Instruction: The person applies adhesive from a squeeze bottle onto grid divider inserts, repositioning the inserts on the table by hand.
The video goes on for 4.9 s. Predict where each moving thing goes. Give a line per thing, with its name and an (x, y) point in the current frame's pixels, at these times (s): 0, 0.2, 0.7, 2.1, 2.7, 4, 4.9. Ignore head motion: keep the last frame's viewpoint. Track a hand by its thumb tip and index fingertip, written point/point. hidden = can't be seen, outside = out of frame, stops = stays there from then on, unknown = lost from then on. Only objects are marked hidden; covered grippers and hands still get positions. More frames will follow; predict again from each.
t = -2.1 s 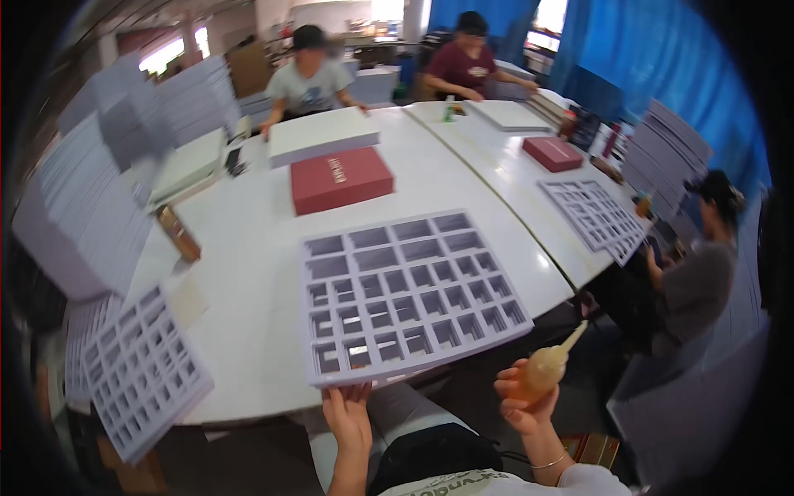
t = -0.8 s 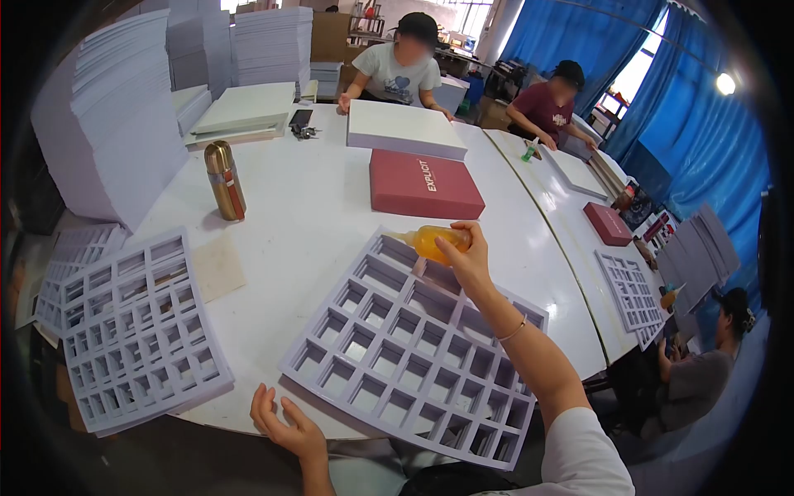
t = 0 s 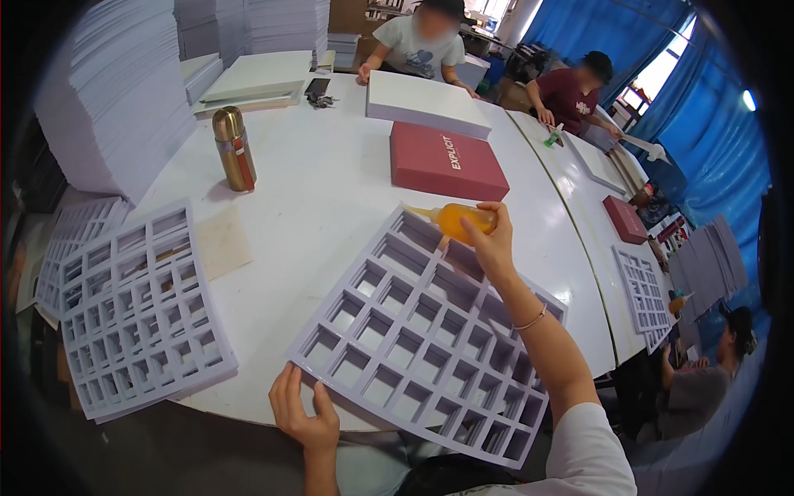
amber glue squeeze bottle: (463, 222) (460, 228) (428, 281) (507, 275) (455, 382) (539, 340) (592, 313)
left hand: (316, 383)/(297, 370) (317, 384)/(296, 370) (314, 385)/(296, 372) (299, 393)/(299, 385) (290, 399)/(295, 397) unknown
right hand: (465, 220)/(478, 208) (463, 223)/(475, 212) (432, 274)/(443, 260) (514, 269)/(522, 257) (471, 373)/(473, 350) (547, 337)/(552, 320) (601, 308)/(604, 299)

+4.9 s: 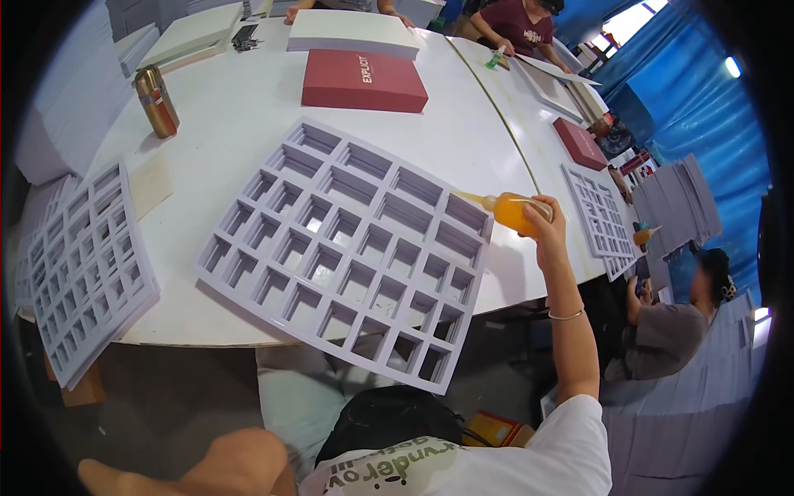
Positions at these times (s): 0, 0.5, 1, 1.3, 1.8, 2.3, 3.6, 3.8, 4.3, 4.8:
amber glue squeeze bottle: (517, 213) (508, 236) (473, 342) (546, 269) (554, 235) (542, 317) (532, 280) (534, 279) (532, 281) (540, 281)
single lavender grid insert: (351, 248) (351, 248) (351, 248) (351, 248) (351, 248) (351, 248) (338, 216) (346, 142) (354, 25) (354, 25)
stack of lavender grid inserts: (351, 253) (351, 253) (351, 253) (351, 253) (351, 253) (351, 253) (351, 253) (351, 253) (351, 253) (373, 250)
left hand: outside outside outside outside (150, 401)/(187, 416) (160, 392)/(190, 400) (290, 343)/(313, 273) (298, 254)/(316, 166) (325, 153)/(310, 114) (257, 274)/(238, 253)
right hand: (526, 206)/(533, 199) (515, 231)/(522, 219) (484, 341)/(488, 315) (555, 265)/(557, 257) (561, 232)/(565, 225) (549, 317)/(555, 302) (548, 280)/(535, 266) (548, 282)/(539, 268) (549, 284)/(536, 269) (560, 282)/(547, 266)

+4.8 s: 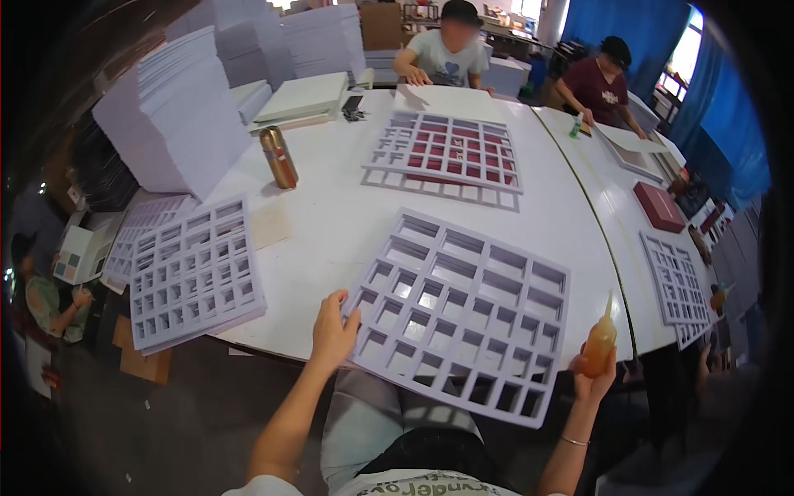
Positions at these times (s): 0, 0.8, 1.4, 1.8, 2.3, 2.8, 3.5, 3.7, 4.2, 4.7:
amber glue squeeze bottle: (598, 346) (602, 281) (587, 271) (596, 272) (583, 275) (514, 269) (508, 275) (587, 317) (618, 323) (607, 317)
stack of lavender grid inserts: (457, 310) (501, 317) (497, 311) stops
left hand: (356, 311)/(343, 293) (420, 373)/(405, 337) (417, 371)/(407, 337) (398, 375)/(388, 353) (399, 391)/(388, 368) (398, 397)/(389, 374) (399, 398)/(396, 379) (415, 384)/(410, 367) stops
right hand: (616, 347)/(606, 332) (609, 279)/(620, 280) (584, 275)/(599, 269) (597, 270)/(612, 269) (587, 273)/(599, 274) (518, 267)/(533, 263) (526, 267)/(521, 263) (604, 311)/(604, 310) (624, 317)/(634, 322) (612, 316)/(623, 318)

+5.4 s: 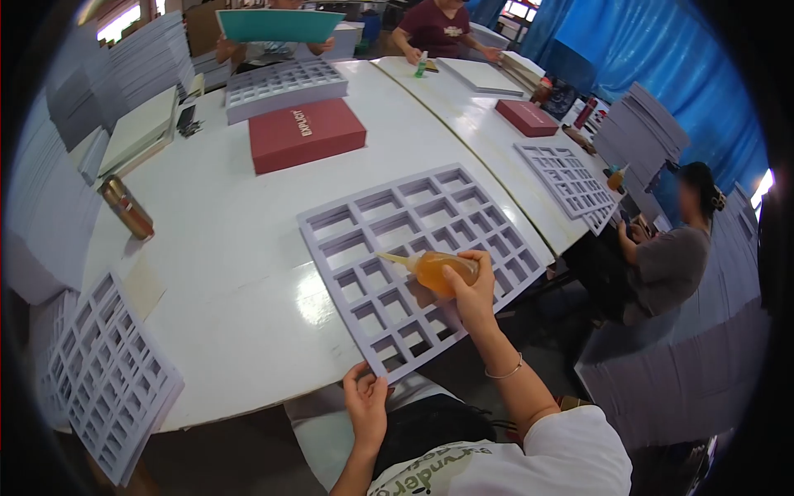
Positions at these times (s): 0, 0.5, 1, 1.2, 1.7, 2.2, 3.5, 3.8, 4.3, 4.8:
amber glue squeeze bottle: (440, 272) (458, 273) (548, 266) (547, 257) (538, 259) (497, 290) (565, 275) (564, 276) (534, 310) (475, 352)
stack of lavender grid inserts: (419, 258) (418, 257) (401, 244) (403, 244) (401, 246) (398, 246) (398, 247) (397, 246) (398, 248) (391, 248)
left hand: (381, 380)/(366, 364) (383, 359)/(379, 349) (338, 338)/(345, 336) (333, 339)/(346, 336) stops
right hand: (445, 270)/(460, 257) (476, 263)/(474, 254) (558, 261)/(565, 259) (553, 253)/(563, 251) (543, 254)/(553, 252) (501, 287)/(514, 278) (572, 271)/(580, 269) (568, 272)/(577, 269) (537, 307)/(549, 299) (479, 354)/(494, 335)

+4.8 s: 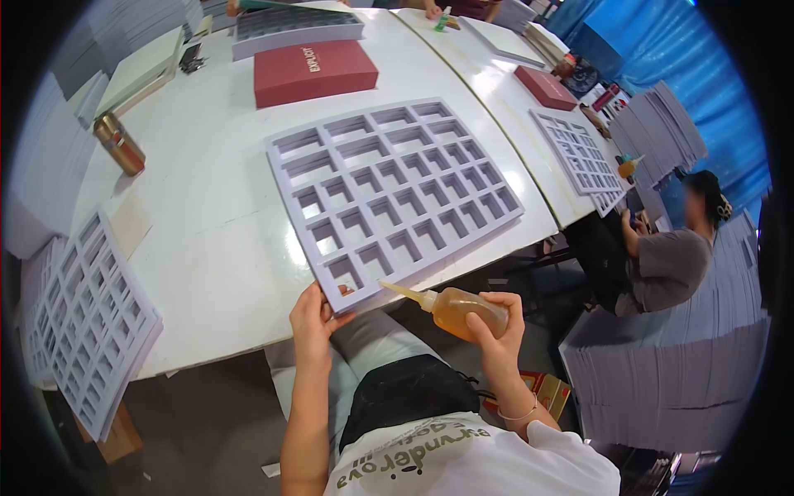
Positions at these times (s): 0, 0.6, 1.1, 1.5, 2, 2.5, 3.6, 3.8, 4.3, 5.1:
amber glue squeeze bottle: (465, 314) (463, 302) (398, 175) (305, 117) (293, 121) (265, 188) (355, 123) (350, 146) (316, 257) (417, 131)
stack of lavender grid inserts: (388, 193) (392, 191) (329, 228) stops
left hand: (310, 285)/(331, 281) (315, 283)/(324, 270) (179, 283)/(193, 282) (171, 322)/(176, 318) stops
right hand: (470, 317)/(488, 298) (482, 299)/(485, 281) (416, 163)/(421, 149) (305, 109)/(320, 99) (293, 114)/(305, 102) (263, 183)/(273, 162) (356, 116)/(368, 105) (351, 139)/(361, 125) (319, 255)/(324, 227) (420, 125)/(429, 115)

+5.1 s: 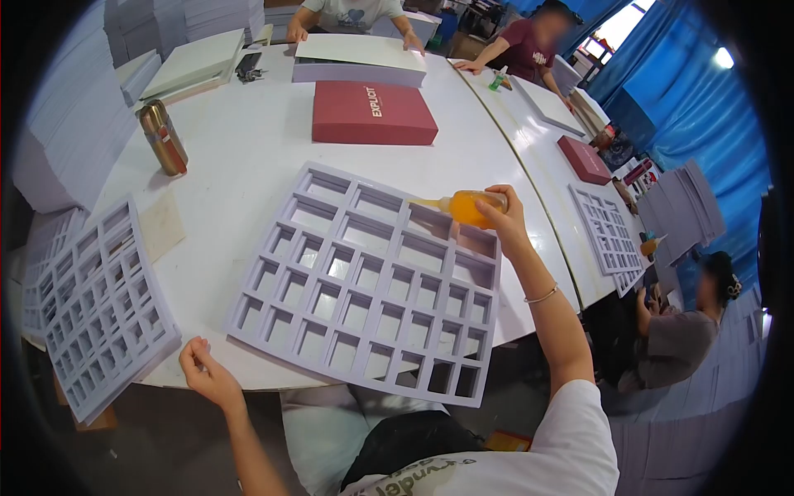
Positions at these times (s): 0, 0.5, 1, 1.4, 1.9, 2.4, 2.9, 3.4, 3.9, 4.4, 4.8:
amber glue squeeze bottle: (474, 207) (456, 291) (511, 263) (522, 229) (518, 295) (530, 330) (562, 252) (563, 282) (556, 361) (560, 330) (545, 297)
left hand: (195, 345)/(200, 341) (195, 343)/(199, 339) (195, 344)/(198, 339) (194, 343)/(199, 339) (195, 341)/(199, 338) (194, 341)/(196, 337) (193, 341)/(196, 336) (194, 340)/(195, 335) (196, 337)/(197, 334) (211, 344)/(209, 337) unknown
right hand: (479, 203)/(487, 193) (461, 290)/(468, 269) (519, 258)/(523, 248) (527, 224)/(534, 216) (523, 294)/(528, 278) (540, 326)/(542, 309) (566, 248)/(572, 241) (567, 280)/(572, 269) (560, 365)/(566, 347) (577, 328)/(566, 314) (557, 300)/(549, 286)

